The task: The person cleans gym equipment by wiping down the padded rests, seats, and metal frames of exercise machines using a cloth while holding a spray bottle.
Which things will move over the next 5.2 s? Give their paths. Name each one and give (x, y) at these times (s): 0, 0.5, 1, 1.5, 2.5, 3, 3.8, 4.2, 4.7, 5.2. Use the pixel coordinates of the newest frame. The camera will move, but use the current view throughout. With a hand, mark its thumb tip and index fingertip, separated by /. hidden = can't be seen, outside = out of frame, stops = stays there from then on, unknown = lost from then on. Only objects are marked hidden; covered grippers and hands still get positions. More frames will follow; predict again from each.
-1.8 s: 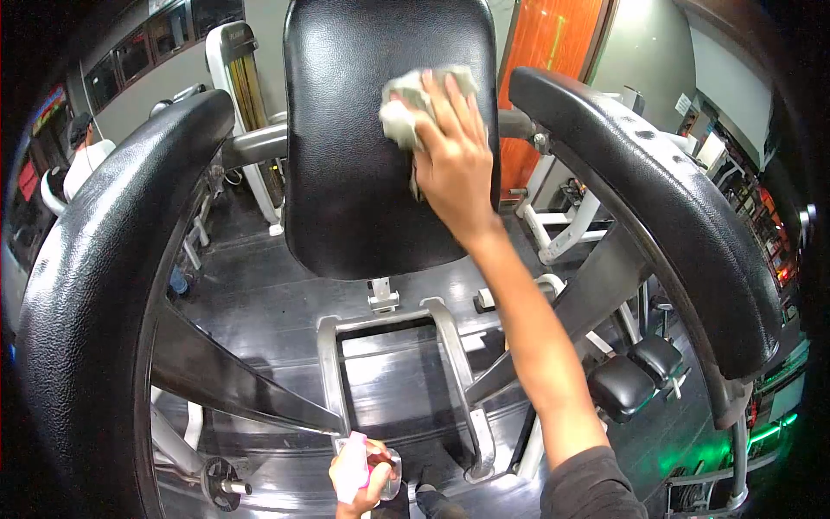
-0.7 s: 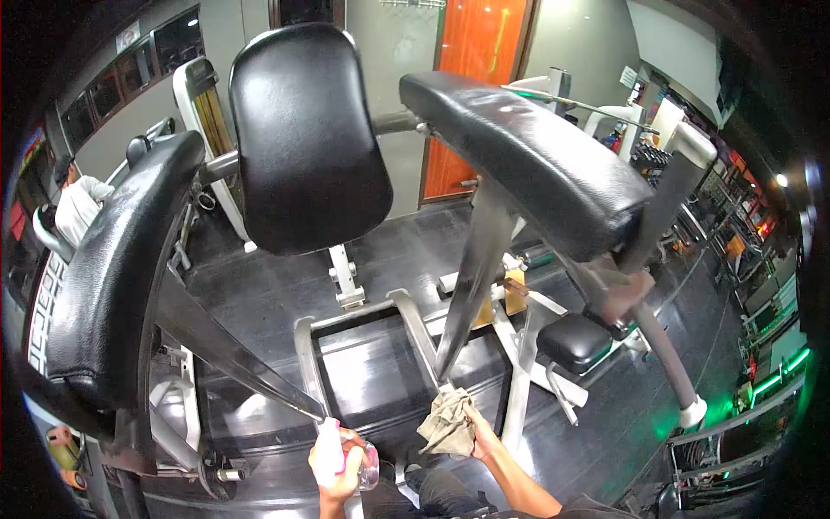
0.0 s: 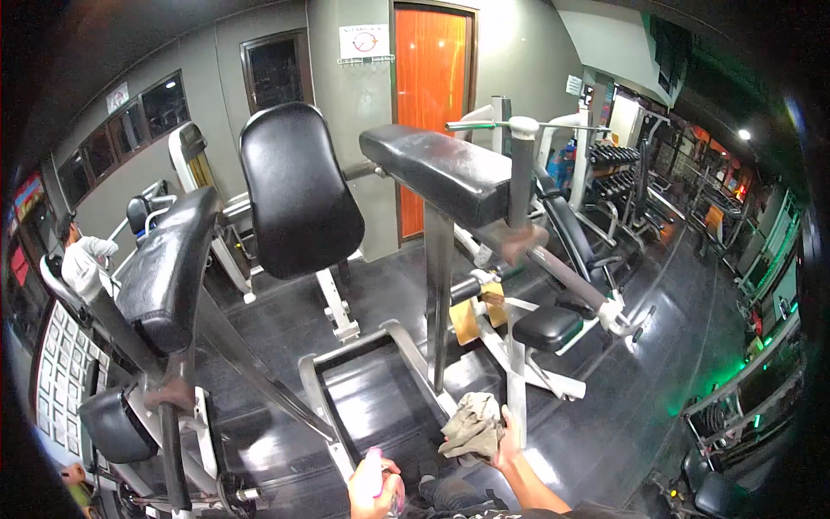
beige cleaning cloth: (472, 427) (503, 471) (573, 474) (654, 452) (647, 386) (597, 363) (547, 183) (530, 219) (539, 205) (535, 187)
pink and white spray bottle: (380, 481) (414, 514) (515, 508) (621, 467) (616, 434) (551, 370) (507, 337) (478, 347) (471, 368) (465, 367)
left hand: (397, 473)/(386, 453) (430, 505)/(424, 493) (529, 501)/(519, 477) (627, 462)/(627, 436) (620, 419)/(601, 403) (564, 344)/(547, 321) (534, 330)/(522, 312) (504, 340)/(492, 320) (496, 366)/(487, 346) (484, 364)/(479, 345)
right hand: (503, 403)/(468, 404) (523, 457)/(499, 454) (595, 459)/(578, 452) (675, 435)/(657, 432) (663, 372)/(647, 367) (620, 352)/(600, 342) (564, 203)/(542, 189) (548, 236)/(526, 234) (541, 209)/(537, 180) (548, 204)/(534, 197)

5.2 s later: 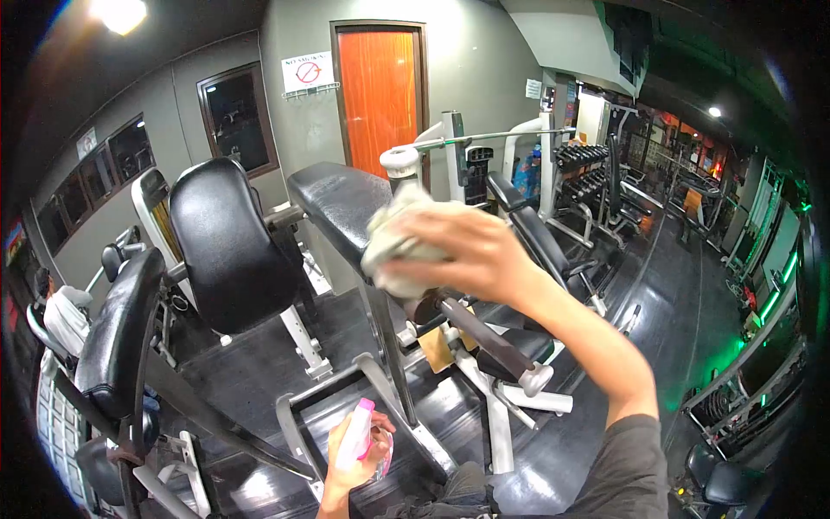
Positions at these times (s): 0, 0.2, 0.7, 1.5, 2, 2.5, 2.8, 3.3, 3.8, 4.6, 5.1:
beige cleaning cloth: (406, 243) (393, 256) (397, 281) (487, 291) (417, 290) (459, 274) (484, 271) (453, 250) (451, 227) (453, 277) (475, 316)
pink and white spray bottle: (364, 441) (362, 444) (375, 460) (375, 462) (375, 466) (362, 463) (357, 452) (355, 449) (370, 448) (374, 460) (370, 463)
left hand: (386, 438)/(381, 417) (383, 439)/(377, 420) (404, 461)/(394, 434) (406, 466)/(401, 437) (405, 469)/(399, 442) (388, 464)/(384, 439) (384, 454)/(378, 429) (376, 448)/(373, 428) (392, 450)/(388, 428) (394, 460)/(391, 438) (389, 462)/(386, 439)
right hand: (433, 258)/(397, 260) (403, 282)/(385, 274) (410, 304)/(393, 296) (479, 274)/(467, 258) (437, 288)/(422, 277) (455, 263)/(446, 251) (477, 254)/(464, 242) (465, 260)/(439, 252) (467, 237)/(434, 224) (480, 278)/(443, 275) (494, 312)/(465, 309)

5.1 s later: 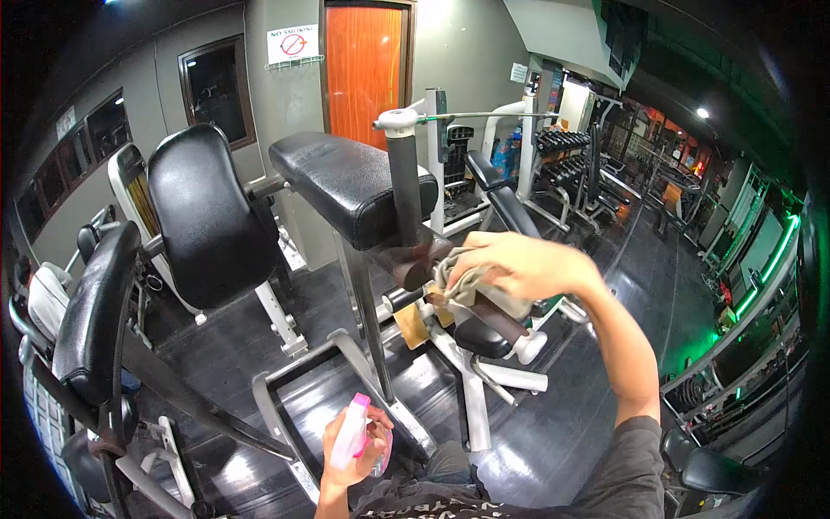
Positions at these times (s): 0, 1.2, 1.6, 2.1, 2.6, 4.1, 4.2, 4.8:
beige cleaning cloth: (469, 282) (448, 289) (436, 284) (562, 309) (449, 252) (401, 319) (421, 328) (404, 306)
left hand: (383, 436)/(377, 412) (394, 428)/(388, 405) (399, 432)/(392, 408) (393, 429)/(387, 406) (379, 433)/(373, 408) (372, 447)/(362, 420) (372, 447)/(362, 422) (388, 441)/(380, 422)
right hand: (489, 277)/(459, 274) (477, 303)/(444, 289) (474, 291)/(438, 280) (579, 296)/(549, 280) (449, 278)/(448, 248) (417, 327)/(421, 298) (426, 333)/(433, 307) (416, 325)/(405, 295)

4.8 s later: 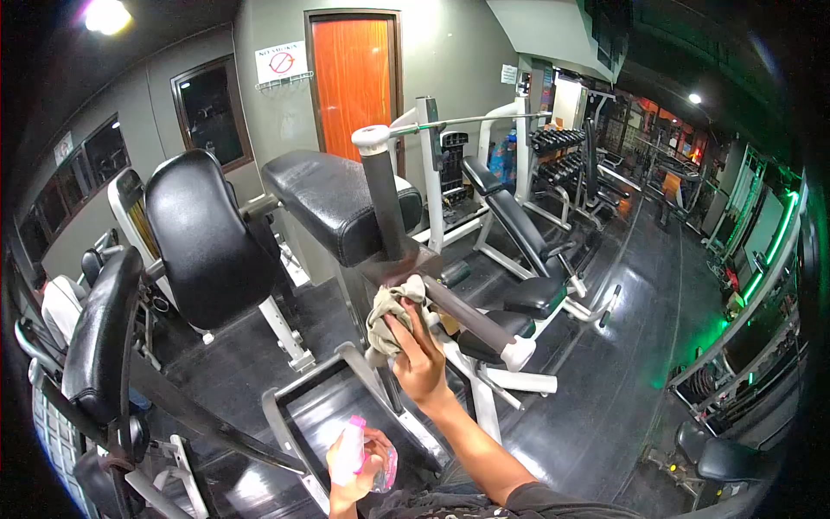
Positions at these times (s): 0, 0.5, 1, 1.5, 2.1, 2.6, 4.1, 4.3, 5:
beige cleaning cloth: (393, 319) (390, 311) (427, 347) (449, 285) (451, 271) (515, 281) (576, 407) (580, 403) (578, 329)
pink and white spray bottle: (363, 455) (370, 456) (381, 453) (394, 458) (437, 441) (483, 453) (520, 457) (528, 449) (575, 361)
left hand: (382, 453)/(375, 434) (389, 453)/(385, 436) (403, 459)/(401, 433) (410, 457)/(408, 435) (450, 435)/(436, 417) (496, 443)/(469, 430) (533, 445)/(518, 436) (540, 439)/(525, 429) (579, 348)/(565, 350)
right hand: (406, 338)/(392, 309) (398, 336)/(382, 316) (442, 342)/(443, 328) (458, 284)/(442, 261) (464, 272)/(446, 248) (527, 261)/(504, 248) (593, 384)/(569, 386) (601, 381)/(573, 383) (586, 310)/(568, 318)

